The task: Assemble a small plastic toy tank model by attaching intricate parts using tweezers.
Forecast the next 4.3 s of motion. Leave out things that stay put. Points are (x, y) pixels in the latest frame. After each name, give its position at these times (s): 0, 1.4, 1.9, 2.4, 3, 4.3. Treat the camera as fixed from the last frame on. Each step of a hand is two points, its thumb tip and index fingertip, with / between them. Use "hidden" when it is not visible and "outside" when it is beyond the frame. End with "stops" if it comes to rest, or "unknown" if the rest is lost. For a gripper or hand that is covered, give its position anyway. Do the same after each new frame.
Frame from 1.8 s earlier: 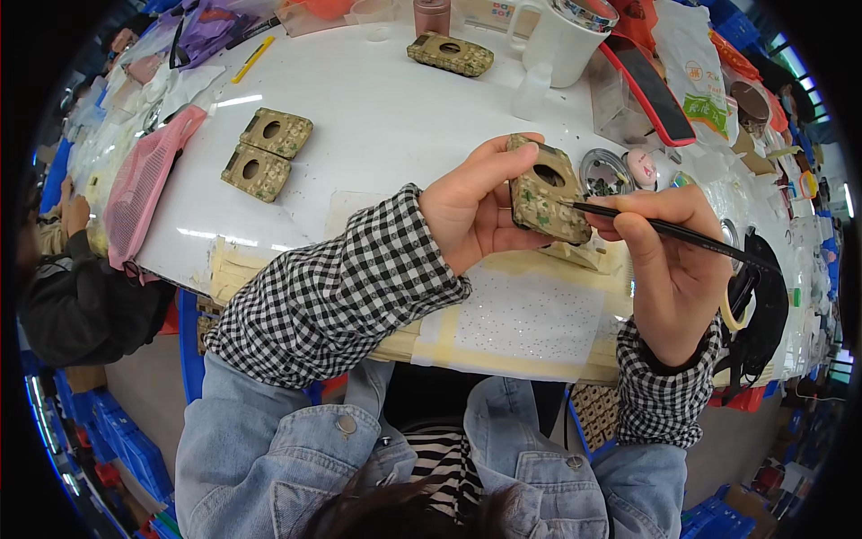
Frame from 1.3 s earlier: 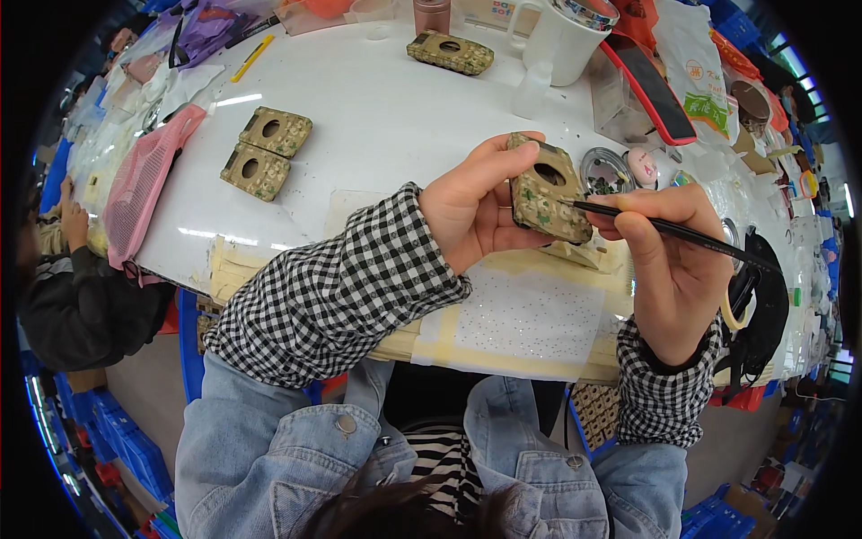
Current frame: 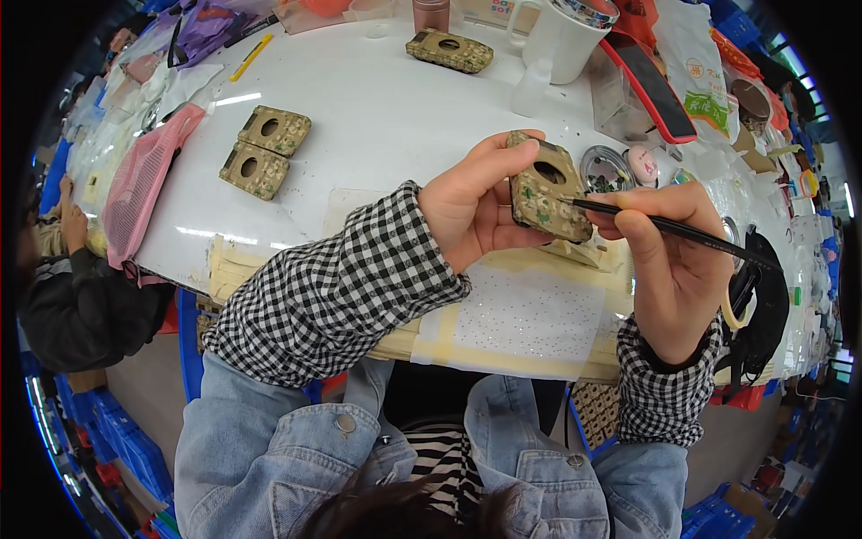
black tweezers: (673, 229) (675, 229) (720, 281) (631, 266) (677, 255) (691, 265)
right hand: (614, 218)/(620, 204) (618, 218)/(621, 205) (698, 246)/(692, 238) (605, 255)/(619, 237) (642, 222)/(640, 215) (668, 227)/(661, 224)

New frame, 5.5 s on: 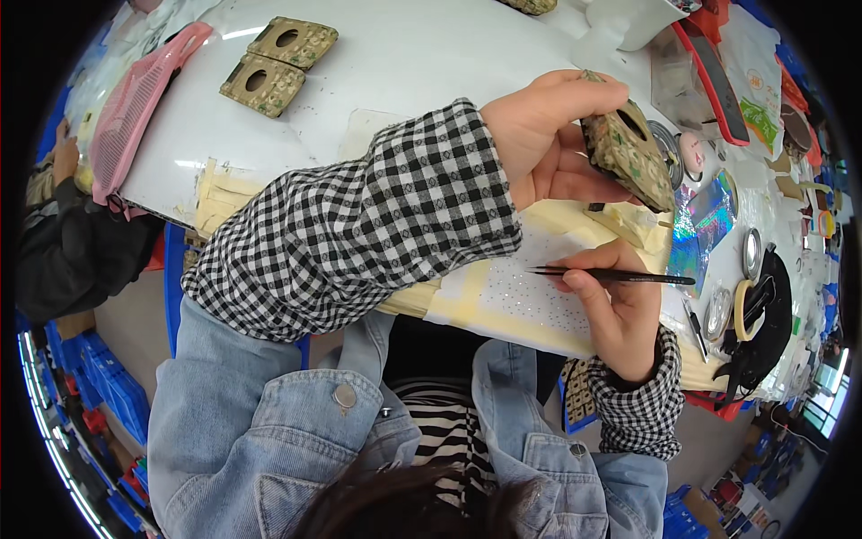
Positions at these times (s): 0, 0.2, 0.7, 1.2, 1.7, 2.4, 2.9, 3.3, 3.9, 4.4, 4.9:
black tweezers: (614, 275) (636, 292) (629, 304) (628, 303) (628, 301) (634, 301) (775, 297) (756, 243) stops
right hand: (570, 277)/(574, 267) (588, 288)/(592, 279) (589, 298)/(592, 298) (589, 296)/(592, 298) (593, 295)/(593, 296) (600, 294)/(600, 293) (761, 280)/(754, 264) (726, 217)/(718, 203) (719, 217)/(714, 204) stops

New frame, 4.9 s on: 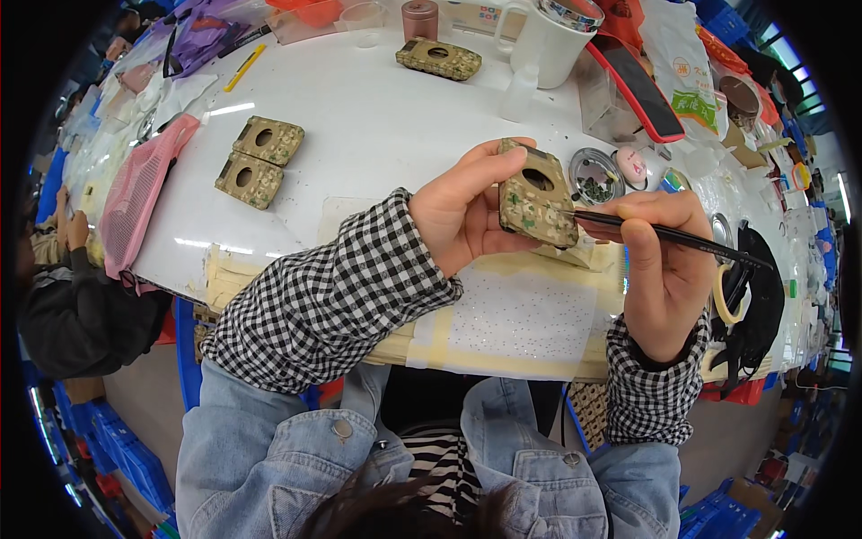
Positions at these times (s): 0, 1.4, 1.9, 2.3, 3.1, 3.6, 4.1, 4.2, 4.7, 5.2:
black tweezers: (669, 234) (696, 266) (658, 283) (633, 276) (665, 245) (661, 247) (697, 265) (675, 279) (654, 295) (574, 286)
camouflage toy tank hull: hidden (529, 190) (531, 192) (532, 193) (532, 202) (534, 203) (533, 197) (533, 192) (541, 178) (543, 178)
right hand: (624, 223)/(620, 213) (693, 255)/(678, 219) (633, 252)/(638, 236) (608, 252)/(617, 238) (636, 201)/(621, 192) (629, 202)/(616, 193) (669, 219)/(658, 213) (654, 234)/(654, 228) (638, 281)/(660, 225) (533, 296)/(533, 285)

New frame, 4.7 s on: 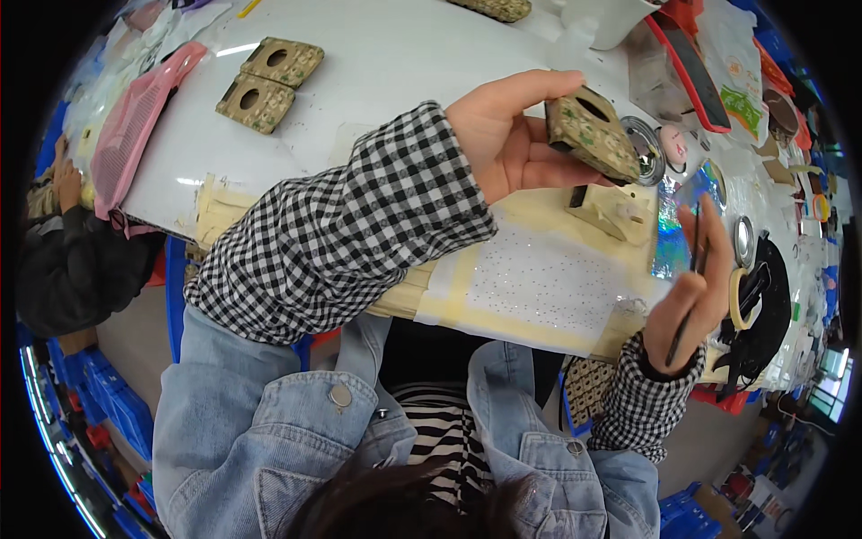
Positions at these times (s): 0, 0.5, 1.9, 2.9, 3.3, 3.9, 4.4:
black tweezers: (692, 283) (609, 256) (616, 255) (737, 226) stops
camouflage toy tank hull: (593, 132) (596, 132) (599, 134) (572, 161) stops
left hand: (566, 75)/(596, 103) (576, 75)/(598, 100) (578, 77)/(599, 104) (564, 102)/(601, 134) stops
right hand: (683, 264)/(704, 211) (564, 260)/(564, 248) (576, 249)/(575, 249) (693, 205)/(686, 192) (689, 206)/(682, 188) stops

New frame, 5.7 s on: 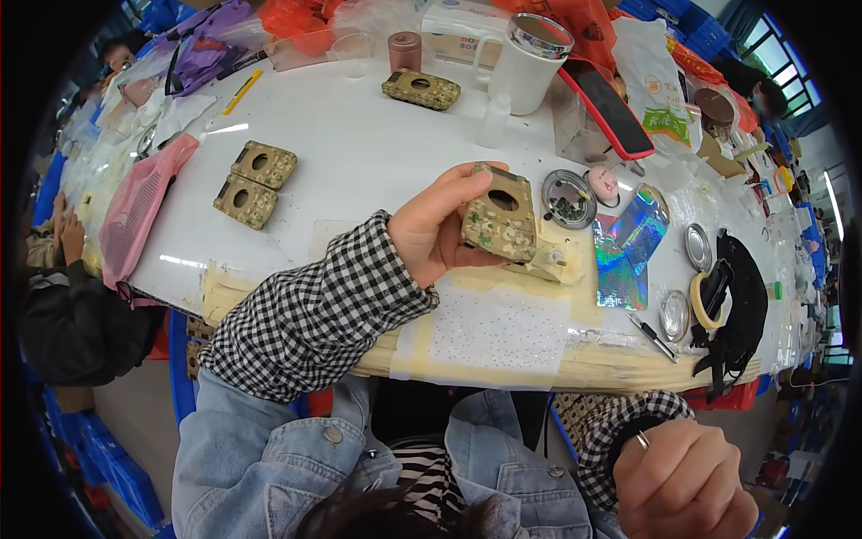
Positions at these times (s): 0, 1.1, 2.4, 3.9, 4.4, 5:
black tweezers: (642, 441) (684, 449) (731, 415) (716, 379) stops
camouflage toy tank hull: (500, 214) (504, 203) (246, 235) (227, 409) (249, 411) hidden
camouflage toy tank hull: (245, 201) (245, 201) (245, 201) (207, 403) (230, 407) hidden
camouflage toy tank hull: (264, 163) (264, 163) (264, 163) (191, 397) (215, 404) hidden
left hand: (480, 170)/(508, 174) (488, 174)/(493, 156) (243, 259)/(229, 210) (221, 421)/(206, 420) (248, 422)/(234, 422) (274, 378)/(242, 363)
right hand: outside outside (736, 380)/(718, 393) (705, 337)/(695, 363) (705, 341)/(692, 363) (705, 347)/(695, 368)

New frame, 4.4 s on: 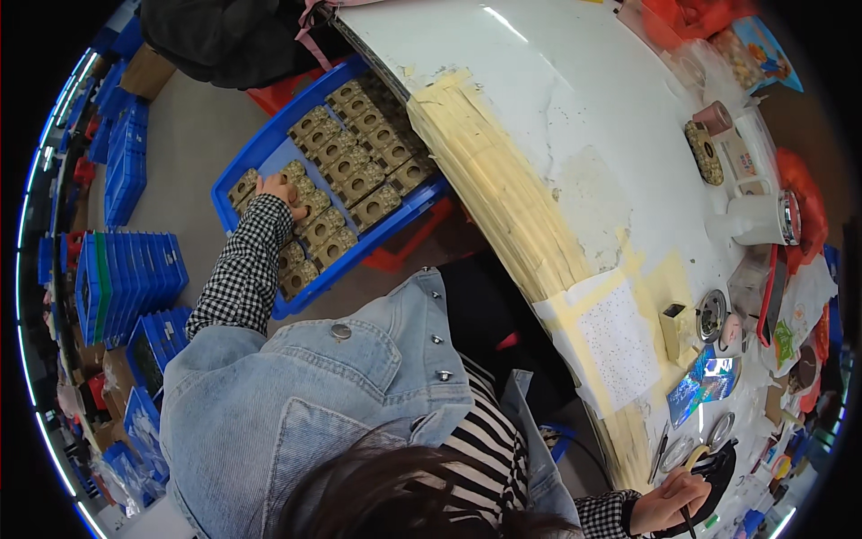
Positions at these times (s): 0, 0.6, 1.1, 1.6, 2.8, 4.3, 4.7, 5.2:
black tweezers: (684, 509) (675, 514) (678, 509) (681, 512) (676, 523) (667, 530) outside (715, 468)
camouflage toy tank hull: (703, 151) (703, 151) (703, 151) (703, 151) (703, 151) (703, 151) (699, 159) (710, 273)
row of three camouflage tank hulls: (360, 186) (362, 183) (364, 182) (369, 46) (623, 71) stops
row of three camouflage tank hulls: (325, 139) (325, 139) (325, 139) (325, 139) (327, 138) (582, 33) stops
left hand: (300, 212)/(287, 202) (368, 202)/(351, 165) (367, 205)/(350, 186) (357, 70)/(341, 51) (329, 153)/(312, 133) (670, 126)/(698, 122) (683, 143)/(704, 134) (683, 284)/(726, 261)
right hand: (705, 483)/(682, 490) (694, 489)/(672, 497) (693, 483)/(673, 491) (694, 482)/(676, 489) (694, 494)/(670, 505) (679, 534)/(666, 499) outside/(632, 532) (709, 454)/(713, 440)

